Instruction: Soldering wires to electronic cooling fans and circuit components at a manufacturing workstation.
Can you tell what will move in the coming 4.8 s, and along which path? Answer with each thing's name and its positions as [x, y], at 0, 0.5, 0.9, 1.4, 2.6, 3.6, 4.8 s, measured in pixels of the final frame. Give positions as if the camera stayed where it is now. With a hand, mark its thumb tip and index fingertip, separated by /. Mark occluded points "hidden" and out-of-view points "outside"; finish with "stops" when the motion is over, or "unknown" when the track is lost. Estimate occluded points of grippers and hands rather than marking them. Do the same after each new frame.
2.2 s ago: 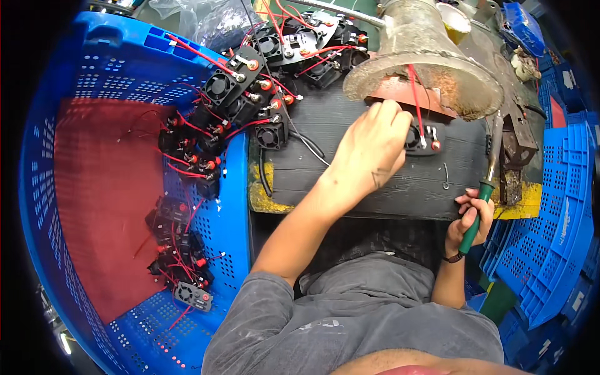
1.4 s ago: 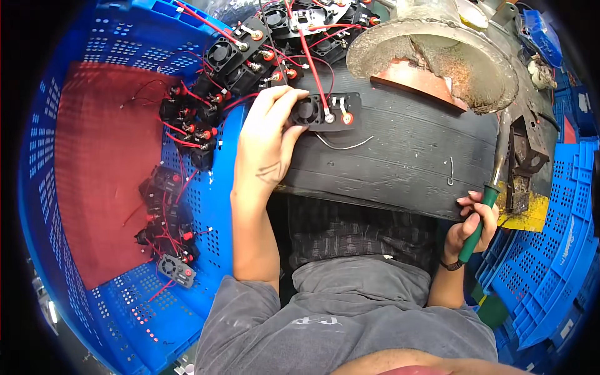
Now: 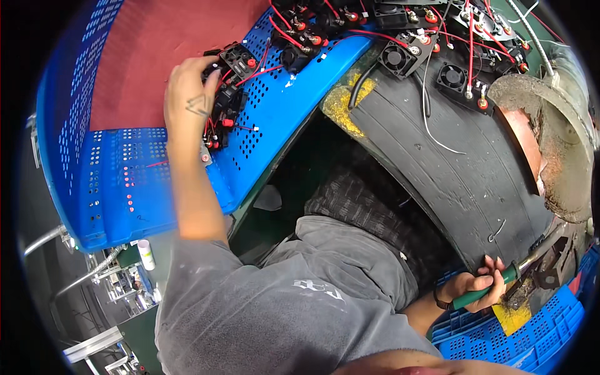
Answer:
green-handled soldering iron: [514, 269] [510, 273] [511, 272] [511, 270] [514, 270] [514, 271] [508, 288]
black fan panel with red wires: [236, 61] [244, 62] [197, 21] [122, 29] [527, 165] [518, 166] [516, 167]
silver solder wire: [426, 122] [426, 122] [426, 122] [426, 122] [426, 122] [426, 122] [492, 77]
left hand: [218, 71]/[217, 57] [233, 57]/[248, 46] [210, 28]/[189, 9] [154, 13]/[115, 25] [516, 168]/[540, 170] [499, 155]/[529, 141] [516, 150]/[527, 150]
right hand: [495, 277]/[502, 268] [492, 277]/[500, 268] [491, 278]/[499, 269] [490, 278]/[499, 269] [489, 279]/[497, 273] [488, 286]/[500, 274] [499, 333]/[510, 307]

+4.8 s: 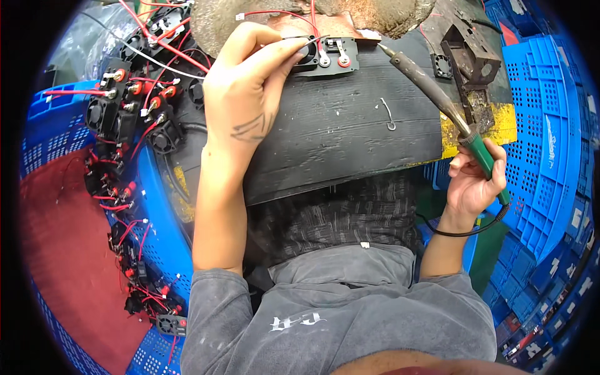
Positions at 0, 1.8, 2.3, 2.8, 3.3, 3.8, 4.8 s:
green-handled soldering iron: [463, 128] [460, 84] [458, 84] [459, 87] [458, 83] [455, 80] [462, 85]
silver solder wire: [178, 71] [197, 73] [195, 74] [195, 73] [195, 72] [190, 75] [191, 75]
left hand: [299, 54]/[303, 39] [308, 60]/[311, 42] [307, 61]/[312, 45] [310, 63]/[314, 47] [306, 61]/[311, 45] [307, 56]/[306, 40] [301, 53]/[308, 38]
right hand: [505, 164]/[485, 136] [520, 109]/[487, 86] [519, 107]/[486, 86] [518, 106]/[486, 87] [517, 104]/[485, 86] stops

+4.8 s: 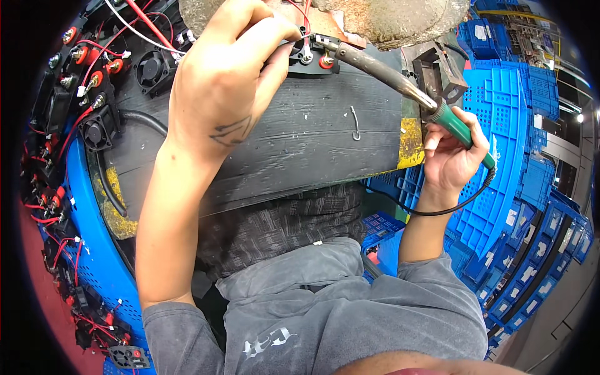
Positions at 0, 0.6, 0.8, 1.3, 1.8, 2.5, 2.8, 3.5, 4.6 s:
green-handled soldering iron: [430, 104] [431, 103] [437, 108] [419, 112] [415, 109] [417, 114] [419, 117] [417, 110] [421, 115]
silver solder wire: [154, 42] [153, 41] [154, 41] [178, 33] [176, 36] [177, 35] [177, 35] [179, 34] [182, 39]
left hand: [289, 43]/[306, 27] [291, 46]/[305, 29] [295, 47]/[307, 30] [304, 53]/[322, 38] [290, 53]/[305, 39] [291, 59]/[310, 44] [290, 62]/[311, 48] [293, 56]/[308, 42] [295, 61]/[310, 49]
right hand: [480, 126]/[455, 107] [484, 124]/[455, 104] [482, 135]/[458, 113] [463, 141]/[440, 118] [462, 137]/[437, 115] [464, 138]/[439, 116] [465, 141]/[441, 119] [464, 134]/[440, 113] [470, 136]/[446, 120]

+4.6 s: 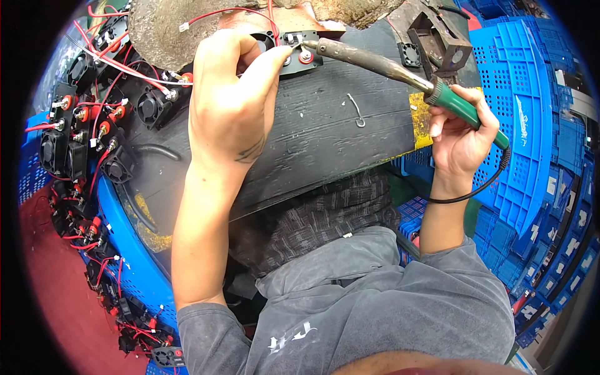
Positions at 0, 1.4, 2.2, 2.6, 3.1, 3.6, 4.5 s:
green-handled soldering iron: [427, 87] [421, 87] [420, 81] [432, 101] [482, 157] [465, 160] [470, 166]
black fan panel with red wires: [288, 53] [282, 54] [279, 54] [277, 53] [282, 63] [306, 105] [244, 174]
silver solder wire: [161, 81] [168, 124] stops
left hand: [273, 65]/[281, 51] [243, 59]/[245, 36] [250, 57]/[242, 25] [256, 73]/[247, 29] [259, 86]/[262, 36] [275, 138]/[275, 76] [244, 210]/[200, 176]
right hand: [485, 101]/[454, 87] [475, 101]/[444, 85] [469, 98]/[441, 80] [475, 122]/[452, 100] [500, 182]/[492, 165] [481, 180]/[474, 166] [487, 195]/[480, 175]

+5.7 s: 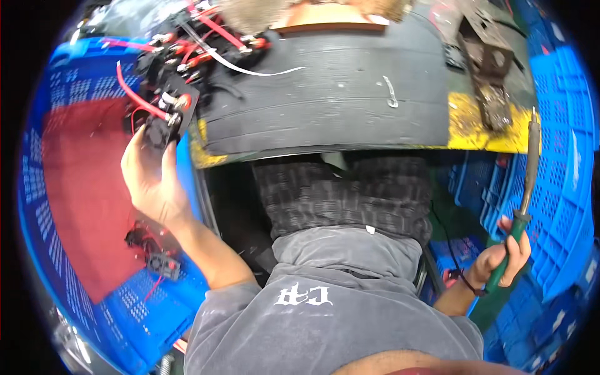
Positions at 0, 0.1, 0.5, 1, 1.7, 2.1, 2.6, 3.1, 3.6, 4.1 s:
green-handled soldering iron: [524, 206] [518, 199] [453, 148] [444, 94] [446, 92] [437, 92] [438, 92] [439, 94] [481, 131] [486, 144]
black fan panel with red wires: [171, 112] [152, 117] [139, 101] [124, 143] [133, 139] [133, 139] [133, 139] hidden hidden hidden
black fan panel with red wires: hidden hidden hidden hidden [132, 191] [134, 196] [121, 195] [127, 169] [290, 52] [319, 37]
left hand: [170, 143]/[144, 129] [157, 143]/[130, 131] [148, 120]/[125, 120] [132, 152]/[117, 157] [112, 172]/[103, 167] [141, 192]/[135, 188] [119, 203]/[107, 200] [144, 180]/[114, 159] [285, 81]/[271, 31] [313, 48]/[307, 16]
right hand: [501, 250]/[512, 233] [503, 262]/[513, 235] [491, 205]/[477, 172] [490, 137]/[468, 111] [491, 137]/[472, 110] [484, 137]/[465, 109] [483, 138]/[463, 109] [485, 136]/[464, 108] [516, 188]/[500, 153] [520, 204]/[505, 168]

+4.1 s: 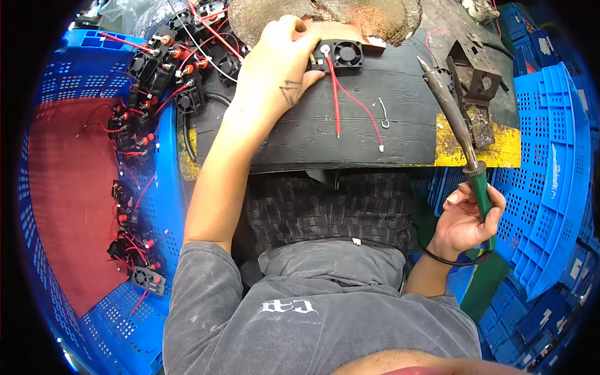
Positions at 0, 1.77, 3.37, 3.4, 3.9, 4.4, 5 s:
green-handled soldering iron: [472, 162] [464, 152] [468, 157] [467, 156] [481, 165] [478, 167] [484, 168]
black fan panel with red wires: [326, 56] [329, 58] [329, 63] [329, 63] [331, 76] [312, 97] [310, 77]
left hand: [319, 66]/[318, 35] [315, 72]/[319, 39] [325, 61]/[324, 34] [329, 57]/[329, 31] [349, 63]/[342, 34] [301, 76]/[299, 64] [278, 68]/[275, 43]
right hand: [502, 214]/[488, 183] [498, 200]/[482, 171] [500, 205]/[484, 173] [501, 205]/[484, 174] [506, 216]/[495, 185] [504, 218]/[493, 187] [506, 220]/[497, 191]

